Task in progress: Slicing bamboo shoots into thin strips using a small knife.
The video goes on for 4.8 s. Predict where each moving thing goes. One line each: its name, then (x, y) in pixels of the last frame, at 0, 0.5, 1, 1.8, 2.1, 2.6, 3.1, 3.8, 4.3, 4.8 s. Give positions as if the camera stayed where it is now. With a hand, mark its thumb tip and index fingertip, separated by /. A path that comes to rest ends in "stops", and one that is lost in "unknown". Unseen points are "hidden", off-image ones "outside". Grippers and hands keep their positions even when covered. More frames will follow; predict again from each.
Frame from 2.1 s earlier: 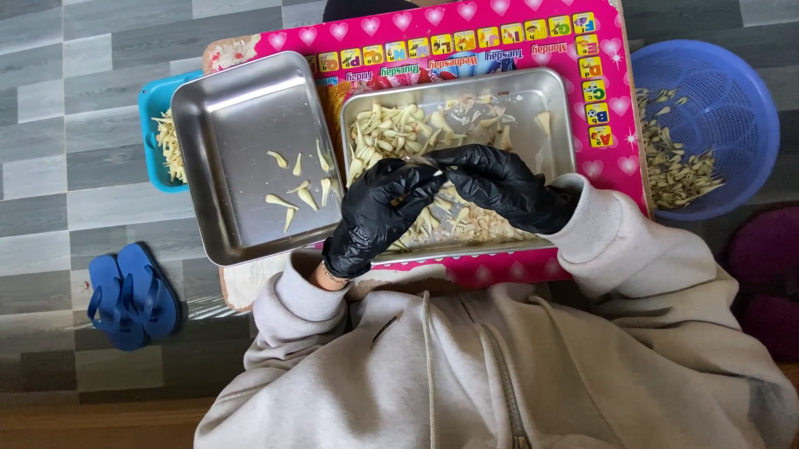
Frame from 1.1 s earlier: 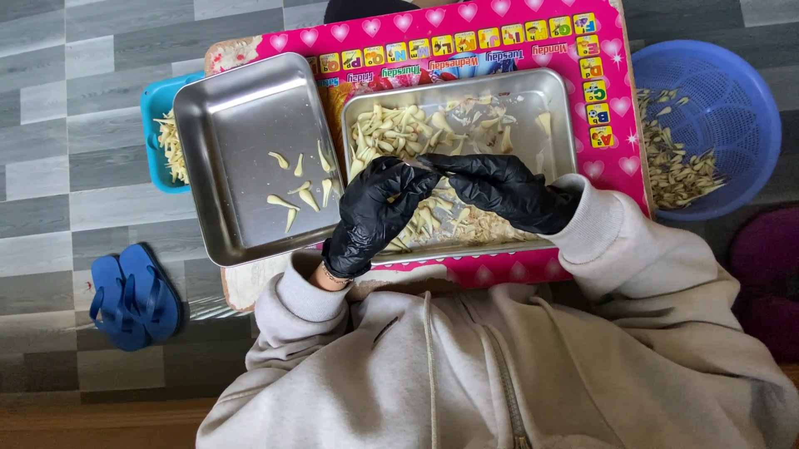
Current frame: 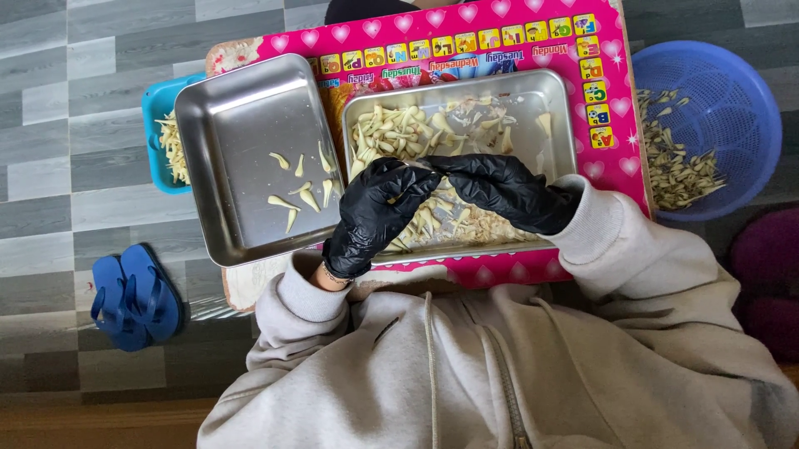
left hand: (424, 187)/(422, 171) (424, 190)/(425, 182) (421, 179)/(409, 159) (423, 164)/(413, 148) (420, 159)/(415, 146) (403, 170)/(413, 148) (405, 171)/(416, 150) (400, 183)/(416, 150) (407, 175)/(419, 147) (408, 174)/(421, 146)

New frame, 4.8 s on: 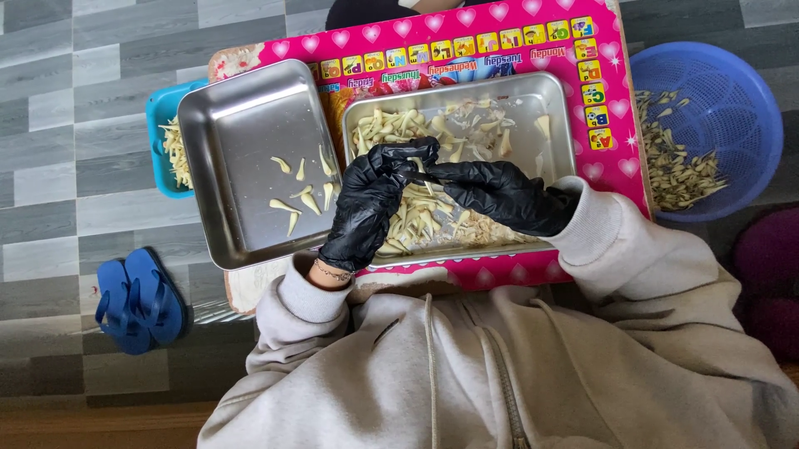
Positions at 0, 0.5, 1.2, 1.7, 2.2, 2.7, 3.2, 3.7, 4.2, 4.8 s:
left hand: (410, 177)/(422, 148) (414, 174)/(423, 149) (426, 165)/(424, 153) (409, 185)/(423, 149) (431, 166)/(435, 153) (410, 195)/(428, 151) (417, 192)/(433, 145) (419, 190)/(440, 176) (421, 199)/(435, 140) (419, 187)/(420, 164)
right hand: (455, 194)/(442, 168) (455, 195)/(439, 165) (456, 196)/(444, 169) (450, 189)/(436, 153) (454, 195)/(439, 159) (450, 197)/(438, 159) (455, 199)/(444, 164) (451, 193)/(444, 160) (448, 195)/(437, 155) (450, 198)/(441, 164)

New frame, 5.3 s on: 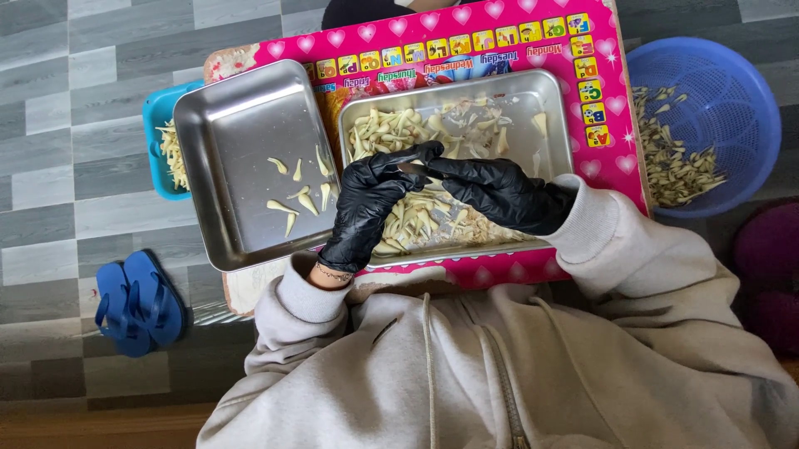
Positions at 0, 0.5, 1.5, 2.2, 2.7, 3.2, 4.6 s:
left hand: (421, 182)/(414, 162) (418, 187)/(413, 164) (435, 181)/(435, 154) (420, 188)/(424, 178) (420, 185)/(427, 174) (414, 174)/(411, 164) (419, 185)/(420, 165)

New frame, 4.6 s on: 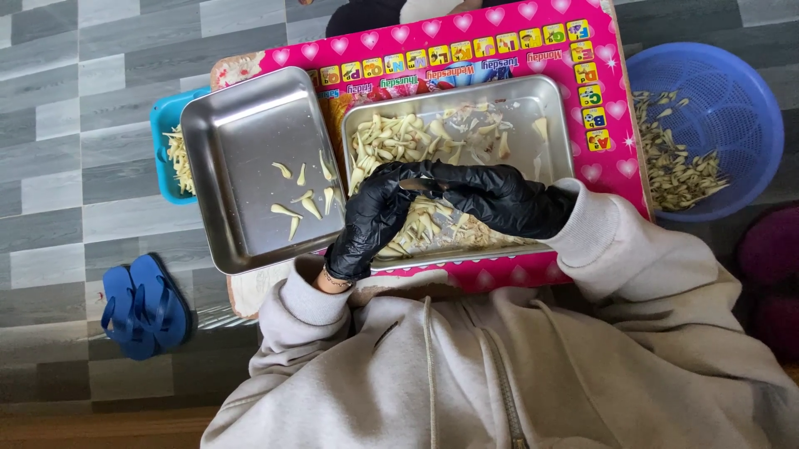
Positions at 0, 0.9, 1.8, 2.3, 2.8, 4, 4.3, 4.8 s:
left hand: (421, 189)/(422, 169) (416, 190)/(420, 168) (414, 192)/(422, 174) (413, 196)/(428, 187) (404, 200)/(425, 181) (421, 189)/(420, 168) stops

